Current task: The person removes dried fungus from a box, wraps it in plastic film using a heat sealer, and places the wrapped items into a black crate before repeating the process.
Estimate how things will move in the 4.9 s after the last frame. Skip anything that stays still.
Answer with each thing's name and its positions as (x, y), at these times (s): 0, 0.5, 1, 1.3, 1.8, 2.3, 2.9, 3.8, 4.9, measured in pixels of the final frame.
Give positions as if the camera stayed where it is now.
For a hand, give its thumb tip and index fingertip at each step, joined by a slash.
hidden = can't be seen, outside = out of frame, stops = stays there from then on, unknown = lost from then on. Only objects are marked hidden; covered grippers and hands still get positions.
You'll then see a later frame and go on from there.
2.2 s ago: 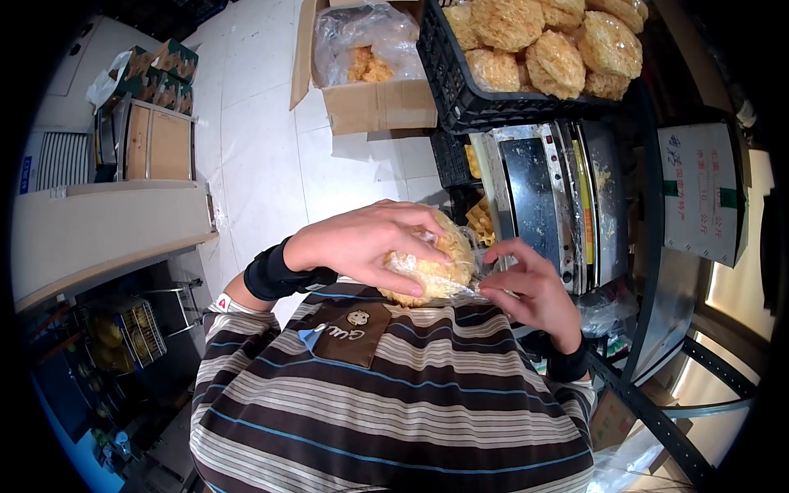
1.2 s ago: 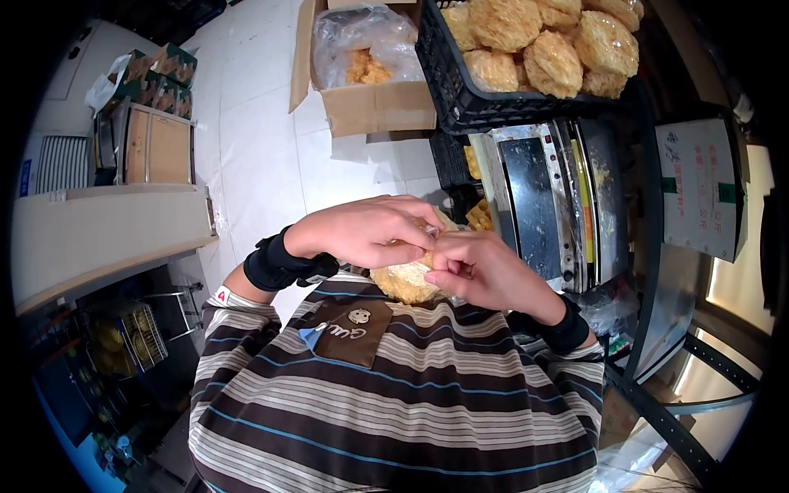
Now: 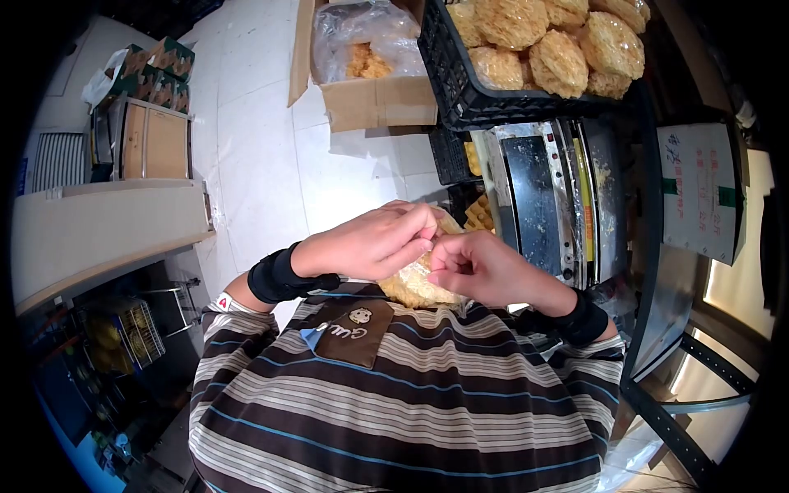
film-wrapped dried fungus bundle: (422, 267) (426, 268) (435, 272) (427, 258) (434, 256) (437, 257) (436, 262) (435, 260) (431, 244)
left hand: (427, 238)/(422, 231) (432, 257)/(421, 239) (430, 258)/(431, 257) (429, 288)/(427, 255) (435, 274)/(433, 255) (435, 273)/(435, 253) (432, 262)/(433, 256) (424, 258)/(449, 260) (436, 252)/(463, 234)
right hand: (436, 275)/(448, 277) (451, 250)/(455, 246) (477, 237)/(483, 231) (452, 285)/(463, 279) (472, 270)/(479, 264) (477, 268)/(489, 267) (458, 245)/(467, 241) (462, 253)/(459, 205) (484, 232)/(486, 228)

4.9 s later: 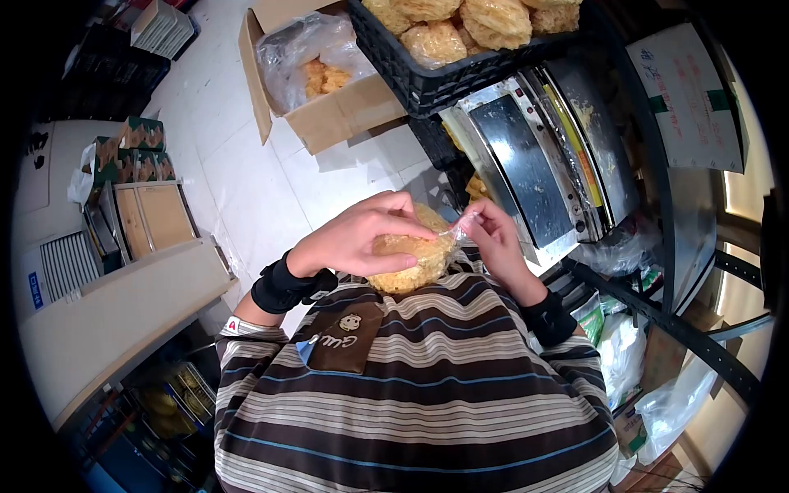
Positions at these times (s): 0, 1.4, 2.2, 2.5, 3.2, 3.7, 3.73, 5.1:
film-wrapped dried fungus bundle: (413, 251) (375, 259) (392, 275) (404, 281) (401, 285) (417, 251) (416, 243) (396, 184)
left hand: (415, 261)/(438, 234) (357, 237)/(403, 204) (384, 265)/(436, 234) (394, 273)/(447, 241) (376, 217)/(387, 208) (378, 220)/(372, 185) (387, 230)/(381, 189) (396, 214)/(368, 145)
right hand: (467, 221)/(467, 217) (443, 267)/(447, 260) (457, 235)/(464, 248) (450, 204)/(461, 208) (392, 227)/(401, 230) (413, 203)/(396, 216) (418, 196)/(401, 206) (428, 173)/(437, 113)

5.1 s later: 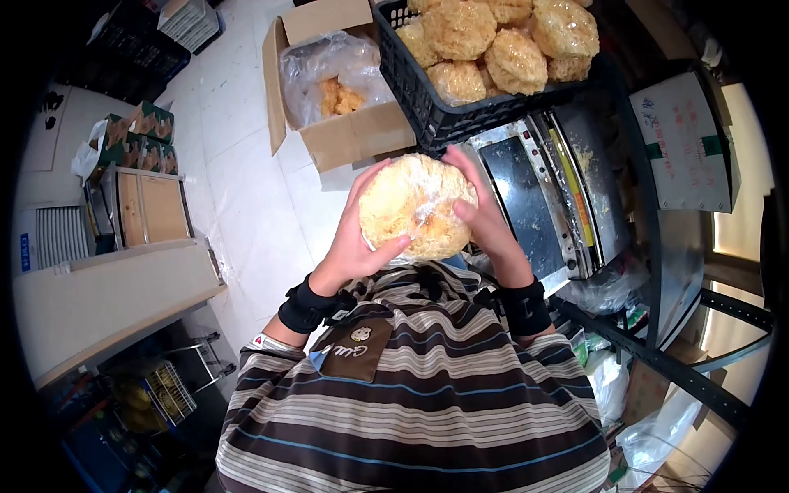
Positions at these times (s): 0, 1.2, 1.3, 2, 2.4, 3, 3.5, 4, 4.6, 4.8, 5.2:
film-wrapped dried fungus bundle: (418, 207) (540, 132) (561, 126) (590, 117) (573, 99) outside outside outside stops
left hand: (416, 235)/(396, 168) (512, 99)/(502, 74) (557, 104)/(532, 68) (573, 115)/(557, 62) (543, 83)/(535, 39) (495, 9)/outside (471, 3)/outside (470, 1)/outside (417, 7)/(415, 26) (414, 53)/(403, 68) (393, 120)/(383, 145)
right hand: (448, 200)/(460, 147) (595, 143)/(554, 115) (613, 140)/(570, 113) unknown

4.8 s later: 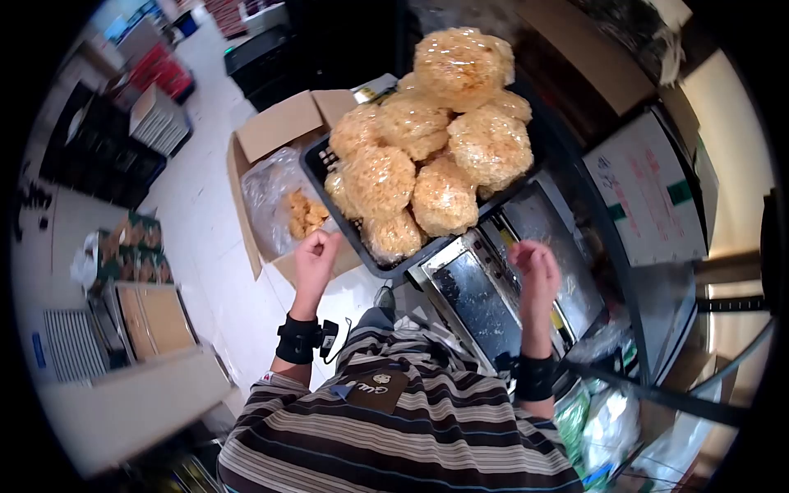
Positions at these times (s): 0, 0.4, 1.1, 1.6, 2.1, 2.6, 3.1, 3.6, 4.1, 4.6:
large clear plastic liner bag: (281, 201) (281, 201) (281, 201) (281, 201) (281, 201) (281, 201) (301, 203) (321, 222) (333, 227) (322, 213)
left hand: (337, 231)/(331, 250) (335, 302)/(331, 326) (204, 298)/(208, 301) (226, 275)/(231, 272) (268, 238)/(264, 228) (268, 236)/(265, 229) (269, 239)/(266, 233) (271, 240)/(268, 235) (269, 244)/(265, 236) (267, 235)/(263, 227)
right hand: (538, 249)/(525, 240) (427, 299)/(417, 299) (238, 222)/(238, 228) (303, 211)/(304, 215) (326, 242)/(332, 242) (322, 248)/(328, 250) (309, 250)/(314, 247) (322, 261)/(327, 257) (321, 260)/(326, 256) (312, 232)/(316, 237)

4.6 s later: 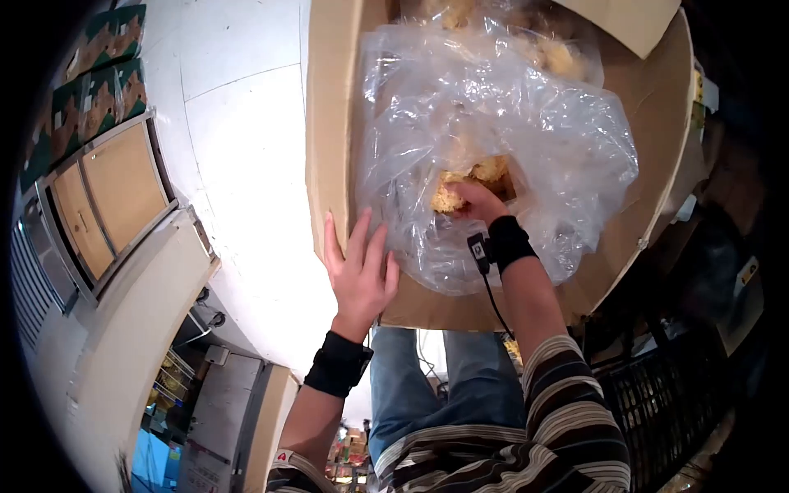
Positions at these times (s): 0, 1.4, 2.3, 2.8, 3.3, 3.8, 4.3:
yellow dried fungus piece: (449, 194) (429, 209) (458, 222) (466, 213) (475, 172) (479, 199) (455, 211)
large clear plastic liner bag: (491, 154) (491, 147) (482, 140) (512, 134) (528, 136) (533, 127) (525, 116)
left hand: (390, 252)/(386, 226) (442, 214)/(416, 200) (468, 244)/(431, 208) (467, 235)/(431, 198) (472, 200)/(433, 148) (483, 223)/(457, 191) (464, 233)/(436, 212)
right hand: (453, 182)/(451, 185) (483, 126)/(491, 104) (510, 78)/(496, 60) (485, 106)/(475, 89) (541, 80)/(533, 59) (517, 96)/(516, 81) (512, 115)/(516, 104)

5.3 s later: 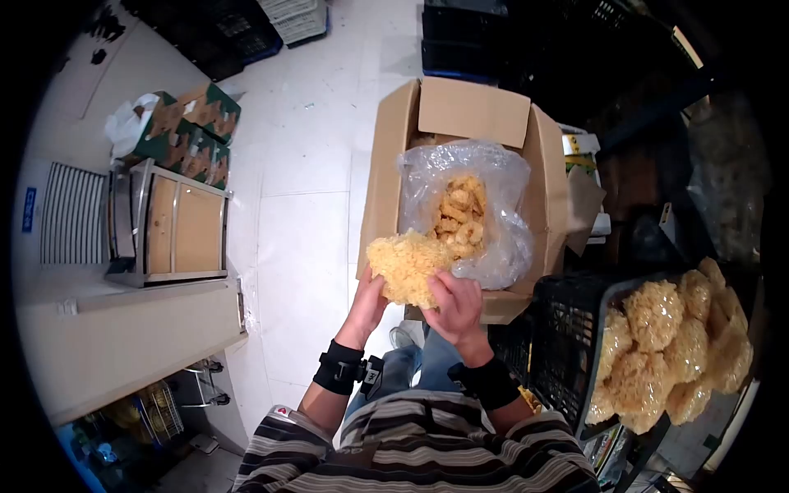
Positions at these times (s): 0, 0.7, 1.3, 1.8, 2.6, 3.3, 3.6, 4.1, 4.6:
yellow dried fungus piece: (387, 256) (346, 346) (400, 359) (442, 255) (446, 193) (474, 195) (454, 233) (375, 359) (427, 431)
yellow dried fungus piece: (418, 271) (382, 337) (435, 355) (478, 228) (497, 158) (526, 178) (515, 192) (409, 347) (451, 419)
left hand: (390, 267)/(394, 253) (312, 363)/(357, 317) (337, 336)/(398, 296) (414, 242)/(416, 189) (431, 188)/(406, 149) (479, 179)/(483, 169) (418, 192)/(474, 176) (334, 328)/(403, 305) (411, 385)/(467, 373)
right hand: (435, 297)/(435, 275) (400, 414)/(418, 384) (444, 367)/(483, 304) (494, 244)/(534, 175) (551, 151)/(534, 134) (570, 158)/(550, 135) (572, 174)/(550, 150) (464, 345)/(482, 311) (484, 445)/(521, 414)

